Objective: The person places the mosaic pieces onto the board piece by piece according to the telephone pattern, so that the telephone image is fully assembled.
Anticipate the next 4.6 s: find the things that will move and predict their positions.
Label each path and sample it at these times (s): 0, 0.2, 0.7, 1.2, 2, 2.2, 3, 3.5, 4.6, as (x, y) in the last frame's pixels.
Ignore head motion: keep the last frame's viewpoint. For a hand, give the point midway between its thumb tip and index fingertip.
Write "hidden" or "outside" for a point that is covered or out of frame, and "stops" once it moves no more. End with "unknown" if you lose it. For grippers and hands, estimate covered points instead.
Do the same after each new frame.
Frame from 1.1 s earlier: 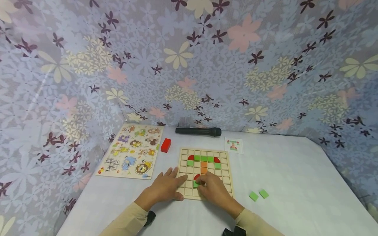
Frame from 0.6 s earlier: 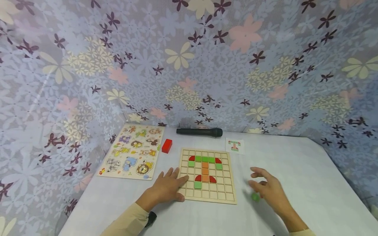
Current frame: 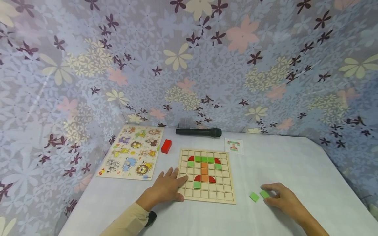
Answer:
green square mosaic tile: (264, 194) (264, 194) (268, 193) (272, 191) (232, 170) (216, 174) (204, 185) stops
right hand: (265, 191) (265, 192) (269, 192) (273, 190) (235, 170) (220, 174) (210, 185) (210, 186) (255, 180)

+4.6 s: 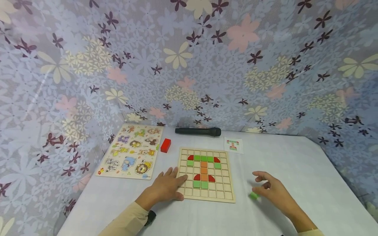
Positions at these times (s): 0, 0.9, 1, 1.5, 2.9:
right hand: (254, 179) (256, 195) stops

